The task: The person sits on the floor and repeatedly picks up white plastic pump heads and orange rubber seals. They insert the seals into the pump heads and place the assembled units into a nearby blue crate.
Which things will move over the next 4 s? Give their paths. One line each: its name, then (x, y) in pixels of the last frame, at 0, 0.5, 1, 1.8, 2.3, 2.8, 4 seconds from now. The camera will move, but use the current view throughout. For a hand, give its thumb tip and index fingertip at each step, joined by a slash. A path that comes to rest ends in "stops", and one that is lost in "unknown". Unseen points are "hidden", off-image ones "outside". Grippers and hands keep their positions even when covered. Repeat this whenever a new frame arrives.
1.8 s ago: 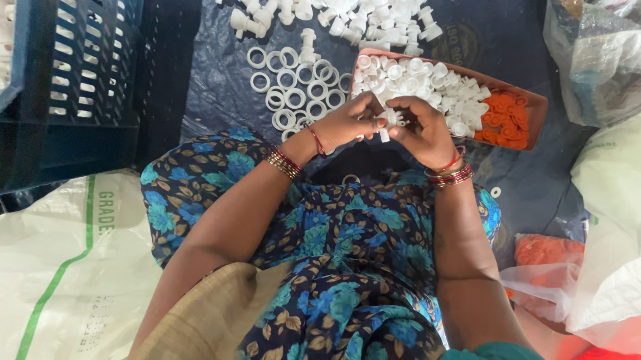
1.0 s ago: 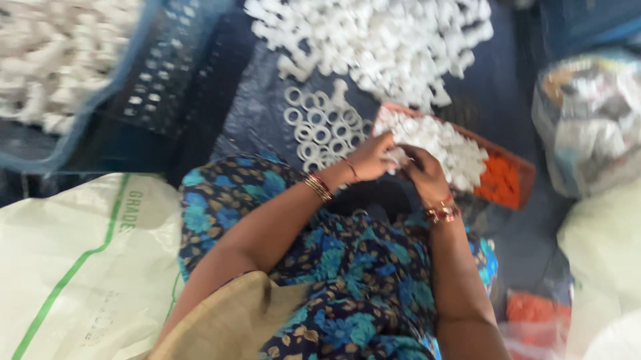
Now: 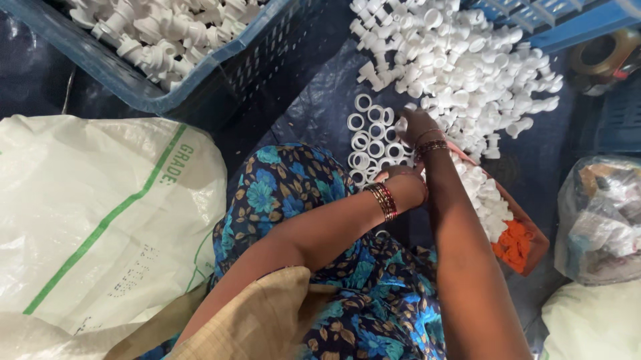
white plastic pump head: (403, 122) (445, 185) (459, 195) (465, 204) (462, 205) (462, 203) (468, 204)
orange rubber seal: hidden hidden (524, 248) (477, 209) (471, 208) stops
left hand: (410, 199)/(417, 170) (436, 198)/(445, 170) (464, 211)/(457, 188) (466, 223)/(484, 201) (459, 222)/(480, 204) (460, 221)/(480, 202) (466, 221)/(478, 202)
right hand: (399, 132)/(399, 113) (442, 187)/(448, 177) (523, 245)/(523, 240) (481, 215)/(489, 217) (477, 217)/(482, 220) (477, 223)/(480, 212) (466, 199)/(475, 195)

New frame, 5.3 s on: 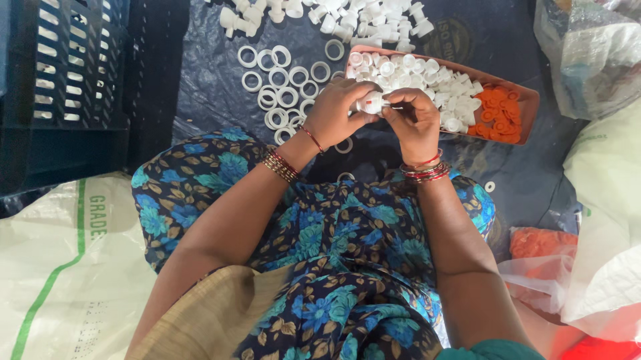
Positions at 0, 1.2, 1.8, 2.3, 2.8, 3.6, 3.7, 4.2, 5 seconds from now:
white plastic pump head: (367, 104) (354, 85) (368, 108) (369, 108) (370, 110) (369, 112) (369, 112) (366, 109) hidden
white plastic cap insert: (378, 102) (364, 84) (390, 105) (392, 107) (393, 107) (391, 111) (391, 112) (379, 110) hidden
white plastic ring: (344, 144) (343, 144) (380, 104) (382, 107) (383, 108) (382, 113) (380, 112) (374, 109) hidden
left hand: (375, 118)/(376, 89) (366, 86)/(367, 82) (376, 118)/(369, 89) (377, 120)/(371, 97) (377, 122)/(370, 99) (375, 123)/(369, 104) (375, 122)/(370, 104) (366, 118)/(362, 100) (356, 115)/(347, 75)
right hand: (386, 111)/(393, 100) (339, 143)/(343, 127) (382, 122)/(387, 93) (390, 123)/(395, 83) (388, 124)/(397, 77) (386, 121)/(390, 84) (383, 127)/(388, 93) (375, 120)/(374, 102) (353, 6)/outside

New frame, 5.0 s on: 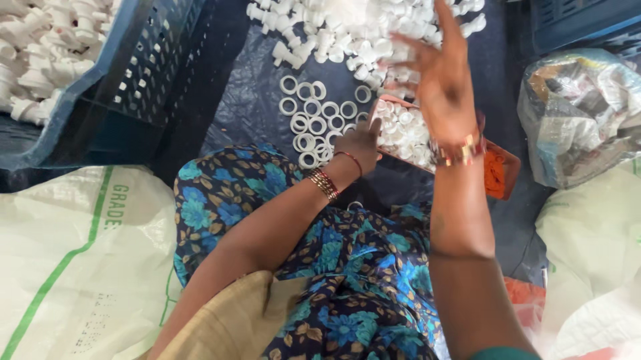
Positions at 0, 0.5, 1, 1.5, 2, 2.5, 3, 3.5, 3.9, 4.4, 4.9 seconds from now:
white plastic pump head: hidden (402, 60) (387, 140) (398, 143) (403, 147) (405, 149) (401, 145) (400, 143) (400, 143) (401, 149) (397, 144)
white plastic cap insert: hidden hidden hidden hidden hidden hidden hidden hidden (443, 130) (414, 153) (407, 150)
left hand: (379, 155)/(376, 120) (377, 152)/(368, 121) (386, 150)/(384, 134) (407, 158)/(401, 137) (411, 165)/(415, 141) (407, 164)/(416, 142) (411, 160)/(412, 136) (412, 157)/(408, 136) (411, 158)/(408, 136) (402, 160)/(407, 141) (395, 153)/(401, 132)
right hand: (412, 69)/(423, 40) (394, 66)/(401, 57) (479, 145)/(484, 141) (488, 169)/(490, 168) (421, 155)/(426, 154) (421, 156)/(423, 154) (430, 158)/(422, 148) (446, 132)/(448, 127) (439, 133)/(447, 128) (421, 153)/(417, 145) (413, 151)/(416, 140)

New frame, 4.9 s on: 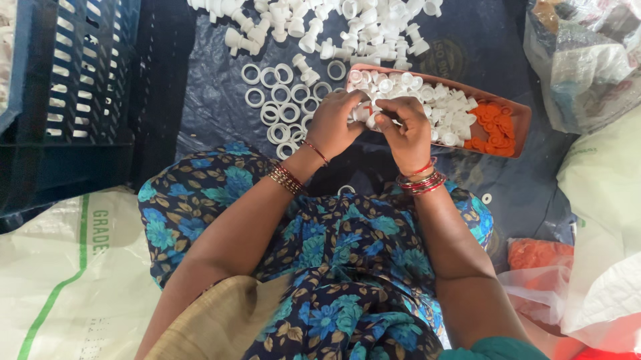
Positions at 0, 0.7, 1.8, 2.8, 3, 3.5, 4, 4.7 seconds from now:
white plastic pump head: (363, 113) (362, 112) (343, 88) (370, 114) (370, 115) (371, 118) (370, 116) (371, 121)
white plastic cap insert: (375, 118) (375, 109) (355, 84) (390, 113) (391, 112) (390, 117) (388, 112) hidden
white plastic ring: hidden hidden (347, 150) (381, 113) (382, 114) stops
left hand: (364, 123)/(365, 99) (368, 124)/(368, 99) (359, 88)/(352, 72) (373, 124)/(367, 102) (373, 123)/(367, 104) (374, 126)/(367, 108) (374, 125)/(366, 107) (374, 127)/(370, 111)
right hand: (380, 118)/(381, 105) (375, 117)/(382, 105) (350, 156)/(348, 151) (382, 128)/(382, 99) (387, 124)/(384, 95) (384, 120)/(384, 107) (385, 123)/(390, 86) (381, 126)/(388, 87)

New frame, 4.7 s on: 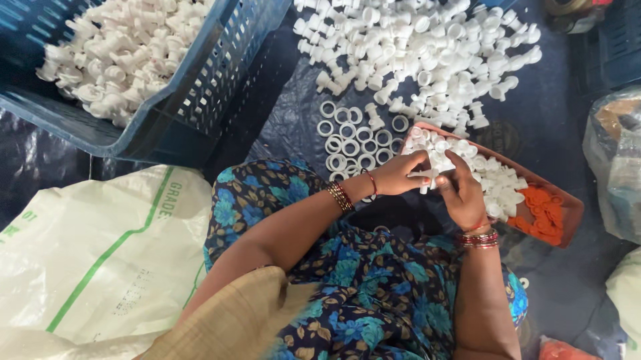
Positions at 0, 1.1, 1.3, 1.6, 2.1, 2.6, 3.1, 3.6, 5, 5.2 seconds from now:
white plastic pump head: (425, 177) (425, 174) (425, 171) (421, 176) (422, 175) (396, 82) hidden hidden hidden hidden
white plastic pump head: (374, 116) (374, 116) (374, 116) (374, 116) (374, 116) (374, 116) (396, 128) (420, 176) (424, 165) (429, 165)
orange rubber seal: hidden hidden hidden hidden hidden hidden hidden hidden (537, 190) (474, 171)
left hand: (426, 183)/(425, 169) (428, 180)/(425, 164) (431, 176)/(423, 160) (426, 188)/(421, 186) (413, 178)/(411, 172) (399, 182)/(397, 172) (396, 150)/(394, 141) (425, 187)/(425, 161) (432, 177)/(425, 151) (439, 180)/(432, 154)
right hand: (434, 183)/(448, 151) (437, 174)/(434, 168) (439, 170)/(433, 168) (429, 186)/(427, 166) (423, 178)/(423, 181) (433, 123)/(437, 90) (392, 135)/(389, 124) (520, 179)/(522, 178) (546, 185)/(548, 182) (478, 178)/(483, 175)

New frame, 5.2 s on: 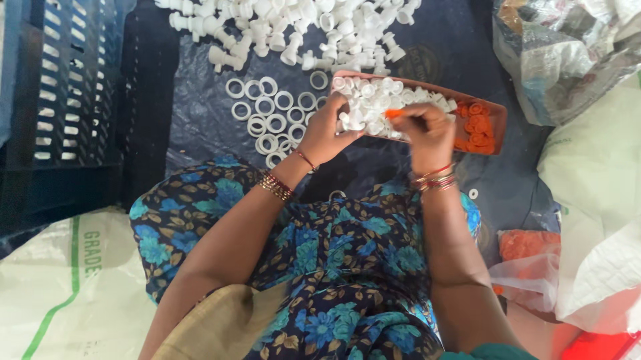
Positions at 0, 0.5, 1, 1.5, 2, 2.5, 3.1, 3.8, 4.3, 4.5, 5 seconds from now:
white plastic pump head: (350, 120) (358, 123) (348, 131) (346, 125) (347, 126) (349, 126) (348, 126) (344, 128) (348, 111) (332, 107) (332, 103)
orange rubber seal: (394, 113) (367, 116) (356, 129) (352, 123) (353, 124) (354, 126) (353, 124) hidden hidden hidden hidden
white plastic cap insert: hidden hidden hidden hidden hidden hidden (409, 129) (353, 128) (362, 108) (342, 103) (344, 99)
white plastic ring: hidden hidden hidden hidden hidden hidden hidden hidden hidden (311, 167) (336, 142)
left hand: (363, 133)/(349, 108) (359, 134)/(364, 122) (363, 146)/(349, 111) (353, 136)/(347, 104) (354, 137)/(346, 107) (363, 140)/(345, 113) (363, 140)/(344, 112) (344, 135)/(342, 116) (357, 122)/(352, 101) (347, 109)/(343, 95) (348, 106)/(345, 88)
right hand: (399, 119)/(403, 115) (372, 120)/(377, 116) (366, 133)/(367, 130) (366, 137)/(355, 128) (374, 134)/(360, 127) (435, 109)/(436, 105) (404, 130)/(409, 123) (361, 132)/(364, 125) (372, 122)/(366, 117) (330, 149)/(330, 139) (337, 151)/(344, 142)

